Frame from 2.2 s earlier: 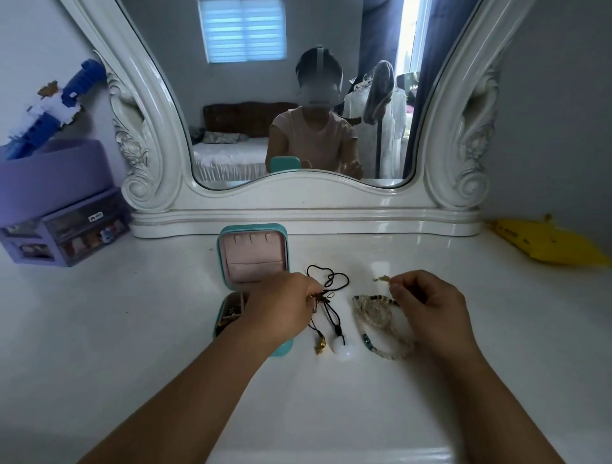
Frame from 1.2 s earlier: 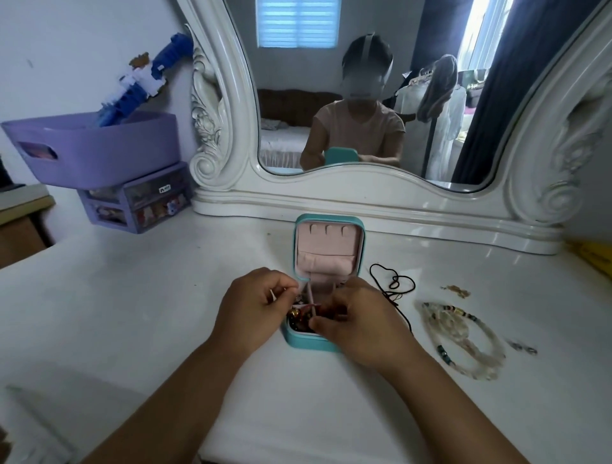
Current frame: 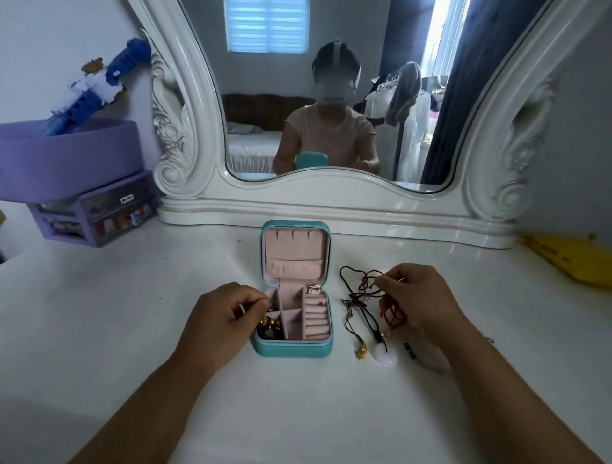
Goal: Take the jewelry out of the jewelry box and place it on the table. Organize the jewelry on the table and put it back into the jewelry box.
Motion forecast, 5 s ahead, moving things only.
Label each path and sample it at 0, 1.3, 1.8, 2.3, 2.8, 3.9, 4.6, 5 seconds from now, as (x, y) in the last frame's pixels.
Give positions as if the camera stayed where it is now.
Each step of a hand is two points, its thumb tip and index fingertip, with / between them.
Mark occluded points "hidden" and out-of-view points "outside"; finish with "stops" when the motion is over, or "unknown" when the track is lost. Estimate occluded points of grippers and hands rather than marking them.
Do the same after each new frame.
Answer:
black and gold bead bracelet: (270, 327) (270, 325) (349, 285) (478, 314) (470, 307) stops
left hand: (262, 302)/(267, 309) (274, 324)/(261, 318) (344, 261)/(353, 253) (484, 290)/(487, 281) (468, 289)/(464, 279) (356, 309)/(371, 306) (363, 326)/(389, 326) (353, 318)/(375, 316)
right hand: (378, 276)/(379, 287) (326, 289)/(320, 294) (412, 283)/(408, 286) (510, 299)/(501, 301) (512, 312)/(502, 314) (506, 319)/(495, 318) (475, 318)/(468, 319) (451, 319)/(442, 317)

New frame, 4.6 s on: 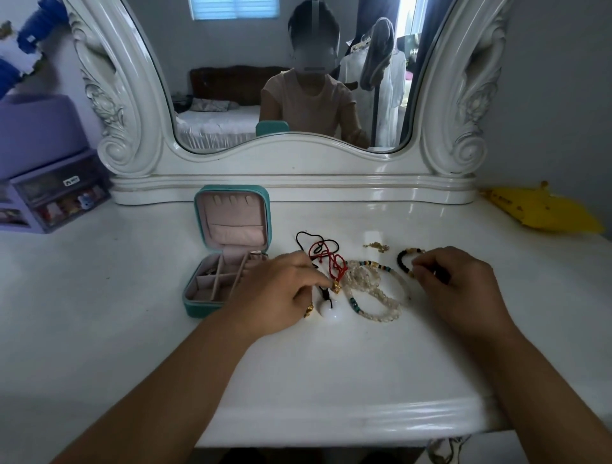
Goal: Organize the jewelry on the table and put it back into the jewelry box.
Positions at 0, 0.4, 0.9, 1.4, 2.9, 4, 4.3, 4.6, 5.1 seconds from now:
thin gold chain bracelet: (378, 247) (378, 247) (378, 247) (378, 247) (378, 247) (382, 240) (377, 239) (388, 235) (388, 235)
white bead necklace: (373, 290) (373, 290) (377, 290) (375, 282) (363, 260) (356, 258) (347, 258) (347, 258) (334, 266)
left hand: (308, 285)/(335, 284) (299, 279)/(322, 276) (355, 274)/(361, 259) (349, 259)/(354, 255) (329, 251)/(352, 248) (313, 249)/(338, 241) (303, 241)/(327, 232) (293, 243)/(319, 225) (317, 240)/(336, 232)
right hand: (418, 269)/(411, 270) (393, 271)/(384, 270) (417, 268)/(405, 261) (421, 269)/(411, 261) (435, 239)/(407, 225) (411, 255)/(395, 253) (399, 249)/(381, 238) (357, 274)/(348, 282) (347, 270)/(332, 264)

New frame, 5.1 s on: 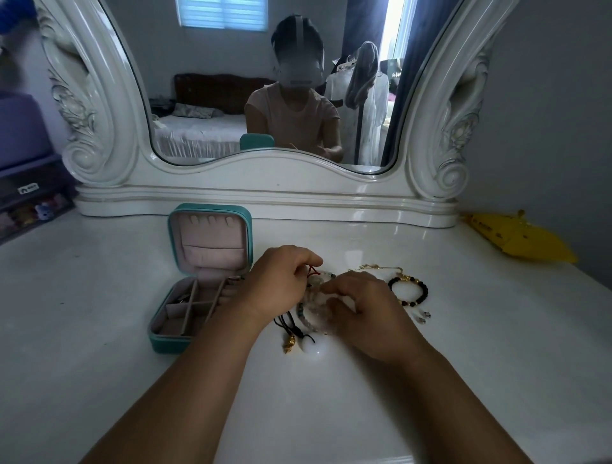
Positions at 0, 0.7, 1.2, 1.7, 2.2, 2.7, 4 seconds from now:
white bead necklace: (319, 301) (322, 302) (304, 324) (303, 290) (276, 258) (283, 258) (281, 242)
left hand: (301, 266)/(321, 257) (309, 313)/(325, 314) (287, 309)/(302, 304) (318, 267)/(323, 263) (266, 208)/(279, 218) (310, 252)/(313, 253) (302, 251)/(293, 276)
right hand: (332, 299)/(316, 292) (331, 314)/(322, 313) (336, 299)/(330, 293) (317, 226)/(314, 234) (305, 247)/(306, 255) (302, 246)/(295, 247) (310, 242)/(310, 247)

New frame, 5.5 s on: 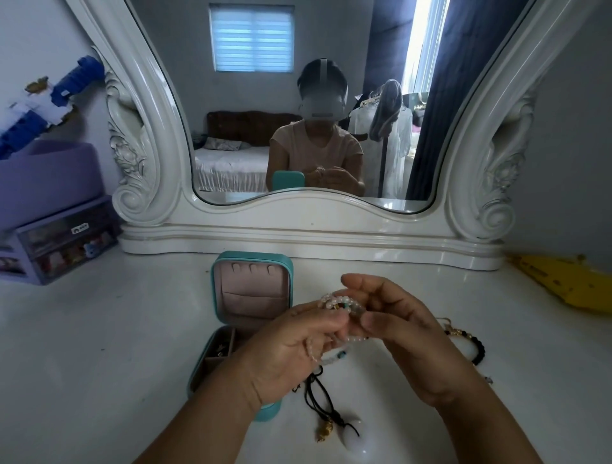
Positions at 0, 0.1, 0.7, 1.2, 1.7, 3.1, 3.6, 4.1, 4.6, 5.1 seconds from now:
white bead necklace: (338, 322) (338, 324) (289, 311) (233, 319) (190, 364) (190, 386) (192, 405) (193, 395) (194, 379) (193, 377)
left hand: (355, 327)/(356, 339) (361, 338)/(376, 333) (323, 345)/(322, 324) (249, 323)/(239, 320) (201, 369)/(204, 363) (195, 374)/(200, 373) (195, 437)/(217, 390) (205, 377)/(195, 394) (209, 379)/(219, 369) (216, 375)/(214, 377)
right hand: (360, 326)/(339, 286) (352, 340)/(331, 288) (311, 316)/(292, 283) (254, 317)/(257, 327) (213, 364)/(214, 358) (198, 385)/(199, 390) (245, 398)/(213, 393) (221, 403)/(213, 396) (214, 367)/(220, 373) (206, 404)/(209, 381)

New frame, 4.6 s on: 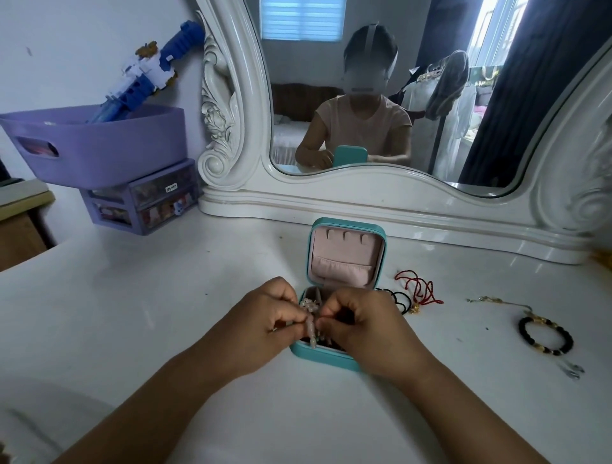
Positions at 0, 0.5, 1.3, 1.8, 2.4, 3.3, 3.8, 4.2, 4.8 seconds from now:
white bead necklace: (312, 325) (311, 323) (316, 324) (314, 327) (322, 328) hidden hidden (343, 320) (343, 320)
black cord necklace with white pendant: (397, 300) (397, 300) (397, 300) (397, 300) (397, 300) (409, 347) (430, 344) (477, 330) (471, 290)
left hand: (316, 328)/(317, 323) (314, 327)/(315, 329) (322, 336)/(319, 328) (322, 331)/(328, 304) (311, 324)/(315, 324) (374, 311)/(378, 315) (392, 321)/(395, 322) (473, 294)/(487, 274) (454, 265)/(499, 247)
right hand: (315, 319)/(322, 326) (315, 349)/(316, 330) (313, 324)/(329, 319) (320, 333)/(318, 338) (401, 292)/(398, 297) (416, 345)/(429, 355) (424, 328)/(446, 351) (467, 291)/(477, 316) (469, 280)/(452, 277)

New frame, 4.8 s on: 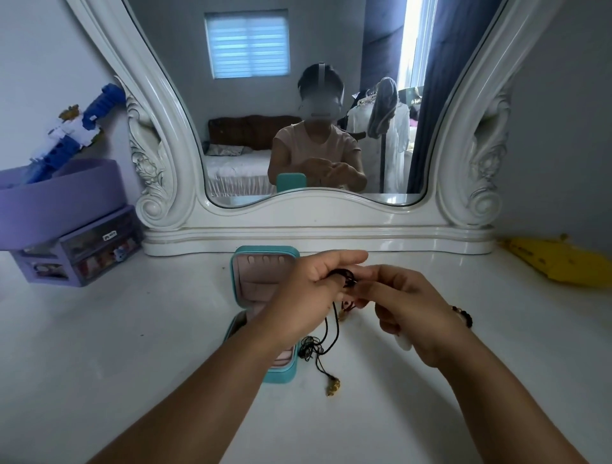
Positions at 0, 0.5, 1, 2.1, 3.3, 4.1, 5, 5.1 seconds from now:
black cord necklace with white pendant: (348, 292) (354, 290) (346, 301) (341, 293) (334, 295) (330, 312) (345, 300) (350, 298)
left hand: (344, 272)/(372, 252) (353, 276)/(362, 283) (342, 296)/(345, 303) (306, 283)/(294, 250) (318, 279)/(323, 278) (320, 290)/(319, 296) (267, 247)/(259, 269) (264, 249)/(269, 249)
right hand: (354, 284)/(343, 283) (360, 279)/(357, 285) (343, 296)/(353, 303) (342, 281)/(355, 301) (335, 280)/(319, 283) (332, 285)/(336, 293) (346, 273)/(346, 277) (354, 273)/(351, 276)

